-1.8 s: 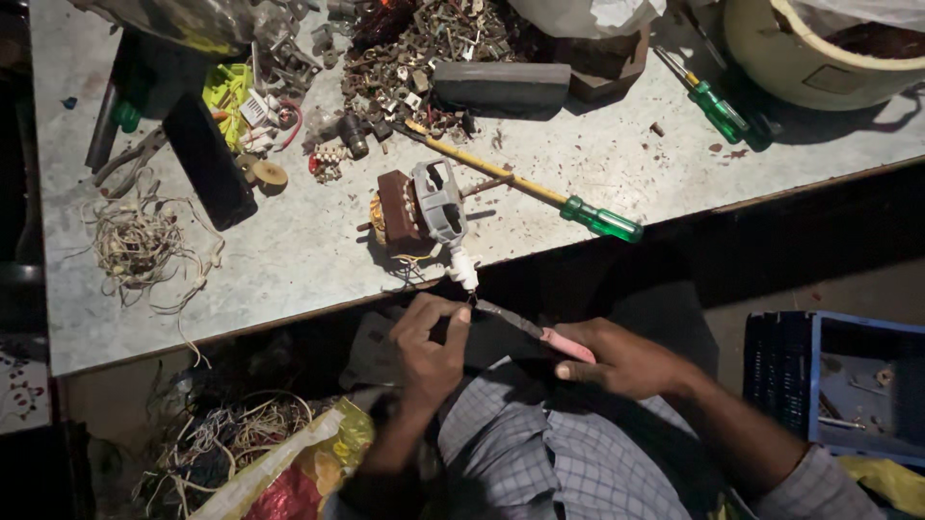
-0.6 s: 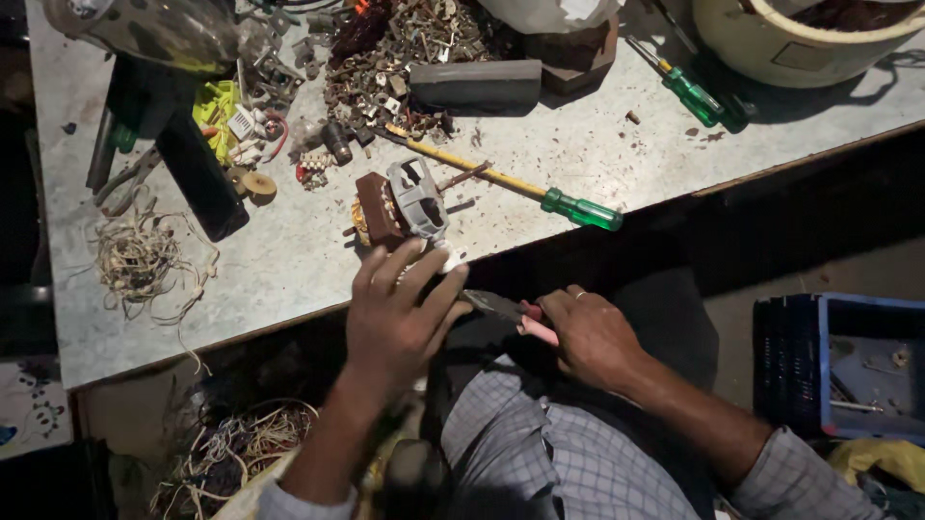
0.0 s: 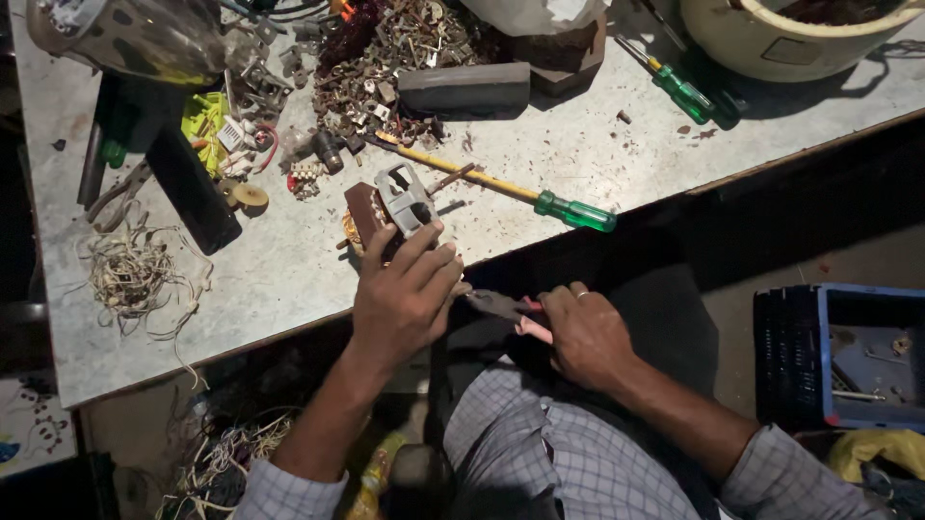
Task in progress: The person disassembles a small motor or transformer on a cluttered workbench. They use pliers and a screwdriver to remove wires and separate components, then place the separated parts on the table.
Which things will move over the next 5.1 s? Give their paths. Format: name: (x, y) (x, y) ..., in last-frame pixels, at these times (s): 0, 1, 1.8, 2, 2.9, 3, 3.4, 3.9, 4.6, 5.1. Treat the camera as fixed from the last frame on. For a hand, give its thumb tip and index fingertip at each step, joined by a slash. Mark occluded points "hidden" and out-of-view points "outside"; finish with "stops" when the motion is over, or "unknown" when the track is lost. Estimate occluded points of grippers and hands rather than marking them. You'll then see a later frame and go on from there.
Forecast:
small electric motor: (389, 212) (432, 206) (438, 223) (425, 229) (447, 218) (449, 221) (438, 207) (440, 208) (443, 210) (452, 219)
pink-handled pliers: (523, 315) (548, 267) (572, 208) (547, 205) (542, 261) (543, 259) (532, 242) (525, 223) (525, 230) (512, 228)
white plastic motor fitting: (445, 254) (459, 201) (454, 196) (446, 188) (456, 189) (458, 193) (460, 191) (467, 191) stops
left hand: (459, 284)/(457, 261) (468, 225)/(466, 174) (439, 181)/(445, 169) (421, 176)/(429, 166) (442, 169)/(448, 151) (446, 175)/(450, 152) (457, 178)/(457, 153) (477, 180)/(470, 141) (469, 175)/(461, 173) (461, 172)/(452, 167)
right hand: (544, 343)/(542, 306) (557, 316)/(556, 292) (613, 260)/(586, 213) (605, 256)/(570, 211) (544, 318)/(533, 313) (539, 316)/(540, 299) (527, 294)/(533, 235) (514, 285)/(528, 222) (517, 288)/(514, 276) (505, 292)/(495, 285)

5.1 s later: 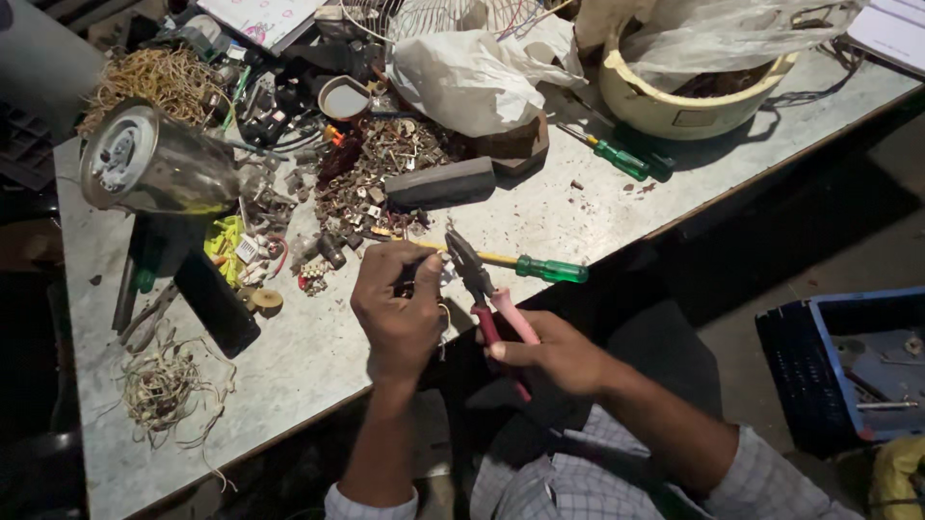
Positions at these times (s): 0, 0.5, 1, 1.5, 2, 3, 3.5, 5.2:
small electric motor: (437, 296) (423, 295) (431, 304) (423, 305) (405, 311) (402, 308) (402, 304) hidden
pink-handled pliers: (487, 295) (491, 295) (502, 307) (488, 306) (483, 280) (522, 211) stops
white plastic motor fitting: (445, 267) hidden hidden hidden (399, 280) (383, 274) (385, 278) hidden
left hand: (434, 256)/(426, 253) (448, 262)/(442, 257) (465, 277)/(457, 270) (442, 271)/(434, 271) (377, 267)/(373, 265) (338, 260)/(343, 260) (353, 277)/(352, 270) (525, 394)/(520, 358)
right hand: (491, 352)/(483, 348) (497, 359)/(501, 328) (500, 370)/(489, 344) (478, 357)/(480, 347) (487, 327)/(478, 321) (553, 229)/(537, 191) (527, 313)/(502, 298) outside

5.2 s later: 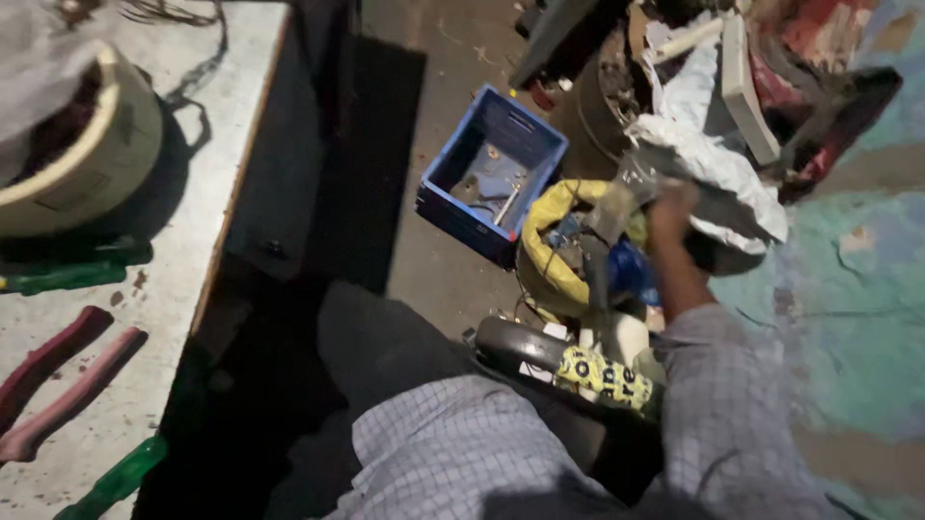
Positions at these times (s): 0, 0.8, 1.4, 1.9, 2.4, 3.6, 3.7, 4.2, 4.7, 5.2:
pink-handled pliers: (43, 397) (43, 397) (43, 397) (43, 397) (43, 397) (43, 397) (43, 397) (43, 397) (82, 469) (67, 467)
long yellow screwdriver with green handle: (72, 513) (72, 513) outside (152, 492) (152, 492) (152, 492) (152, 492) outside outside outside
left hand: (345, 501)/(310, 481) outside outside outside outside outside outside outside outside outside
right hand: (640, 174)/(630, 178) (382, 326)/(348, 312) outside outside outside outside outside outside (146, 443)/(94, 438) (156, 428)/(71, 417)

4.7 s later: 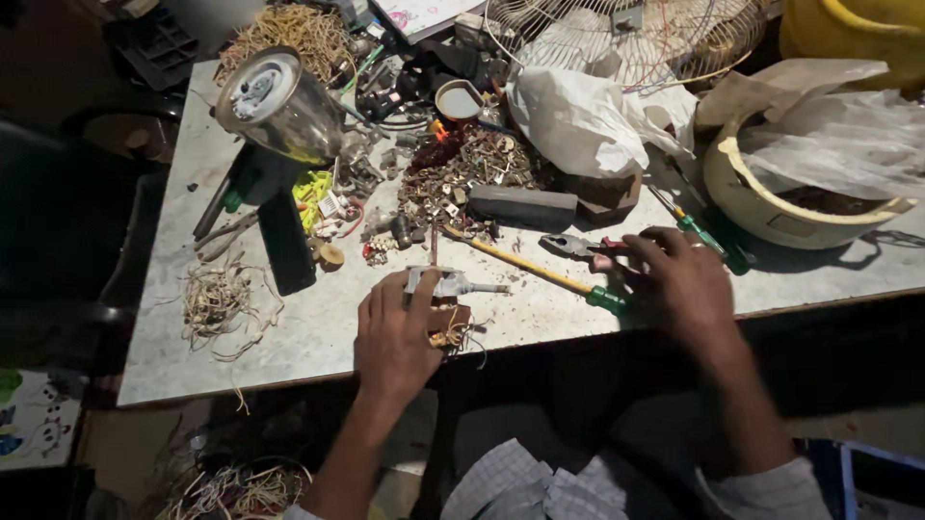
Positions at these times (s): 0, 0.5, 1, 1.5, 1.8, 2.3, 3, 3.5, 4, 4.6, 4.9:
small electric motor: (438, 306) (438, 313) (439, 317) (431, 327) (446, 356) (454, 368) (464, 372) (492, 351) (457, 371) (452, 379) (446, 384)
pink-handled pliers: (603, 254) (618, 249) (607, 391) (551, 371) (544, 352) (537, 354) (554, 362) (540, 377) (519, 395) (520, 412) (520, 418)
short metal rod: (490, 289) (491, 302) (486, 311) (459, 303) (495, 337) (488, 353) hidden hidden (528, 328) (524, 348) (532, 354)
left hand: (430, 332)/(433, 271) (454, 353)/(436, 275) (469, 338)/(433, 285) (451, 340)/(420, 293) (464, 370)/(433, 316) (472, 387)/(444, 328) (497, 401)/(441, 321) (519, 418)/(447, 335) (497, 399)/(428, 322) (487, 418)/(422, 332) (476, 429)/(418, 336)
right hand: (620, 279)/(618, 249) (644, 282)/(655, 237) (585, 415)/(575, 404) (571, 398)/(553, 343) (566, 388)/(572, 318) (535, 370)/(560, 317) (558, 383)/(572, 335) (526, 435)/(507, 407) (511, 452)/(503, 413) (517, 479)/(503, 439) (518, 479)/(513, 447)

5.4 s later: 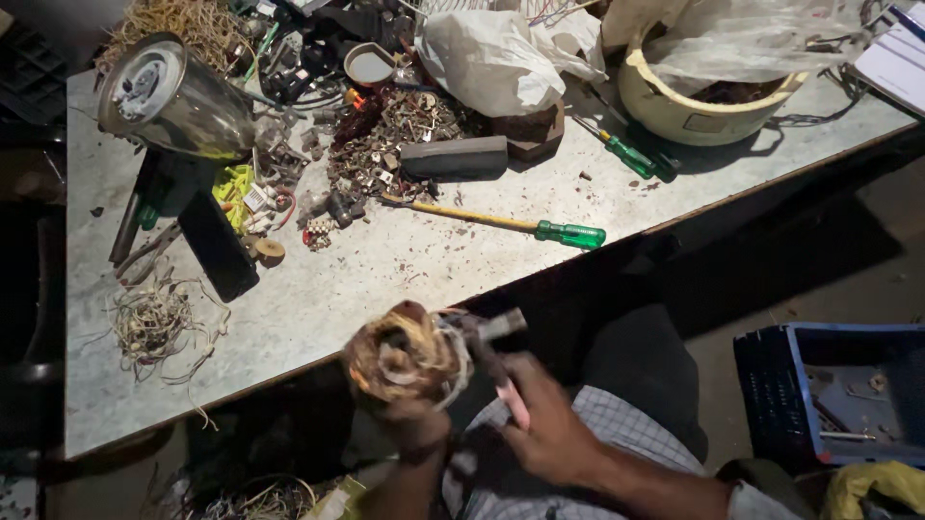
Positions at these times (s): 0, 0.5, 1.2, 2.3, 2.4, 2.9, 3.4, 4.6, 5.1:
small electric motor: (405, 363) (483, 451) (362, 370) (342, 364) (347, 361) (365, 353) (376, 354) (403, 339) hidden
pink-handled pliers: (503, 383) (543, 407) (528, 202) (494, 199) stops
short metal rod: (500, 325) (460, 330) (414, 335) (408, 337) (417, 335) (426, 335) (446, 339) (497, 331) (767, 272)
left hand: (367, 381)/(380, 322) (435, 414)/(469, 408) (326, 395)/(353, 360) (361, 379)/(328, 341) (364, 377)/(331, 339) (372, 366)/(349, 334) (384, 369)/(357, 329) (406, 354)/(380, 319) (453, 340)/(446, 313)
right hand: (504, 414)/(500, 371) (538, 400)/(521, 358) (530, 212)/(559, 172) (435, 336)/(426, 318) (432, 336)/(430, 318) (453, 334)/(445, 327) (457, 339)/(455, 336) (508, 337)/(509, 328) (791, 288)/(789, 278)

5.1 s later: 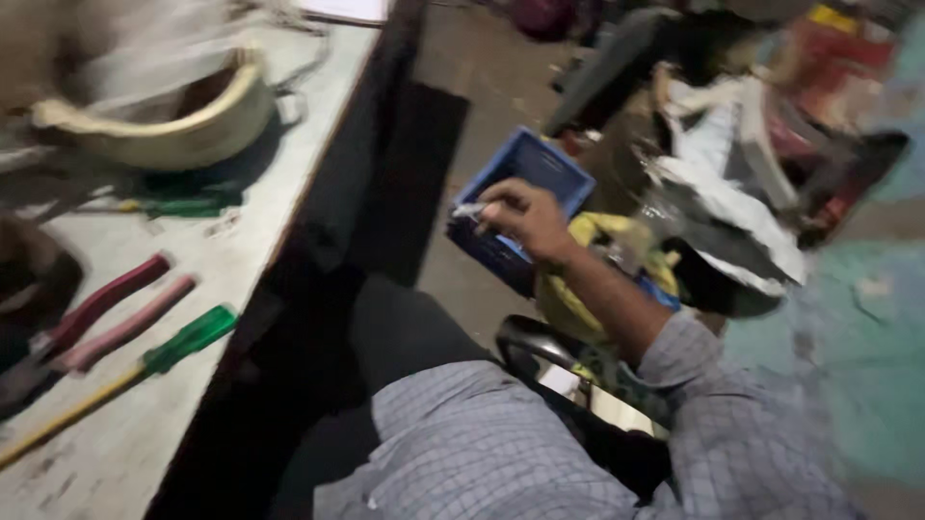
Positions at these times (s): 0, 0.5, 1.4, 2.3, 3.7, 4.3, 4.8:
small electric motor: hidden hidden (286, 453) outside outside outside outside
right hand: (489, 214)/(485, 206) (727, 223)/(735, 226) (458, 400)/(432, 365) outside/(248, 473) outside/(190, 519) outside/(206, 503) outside

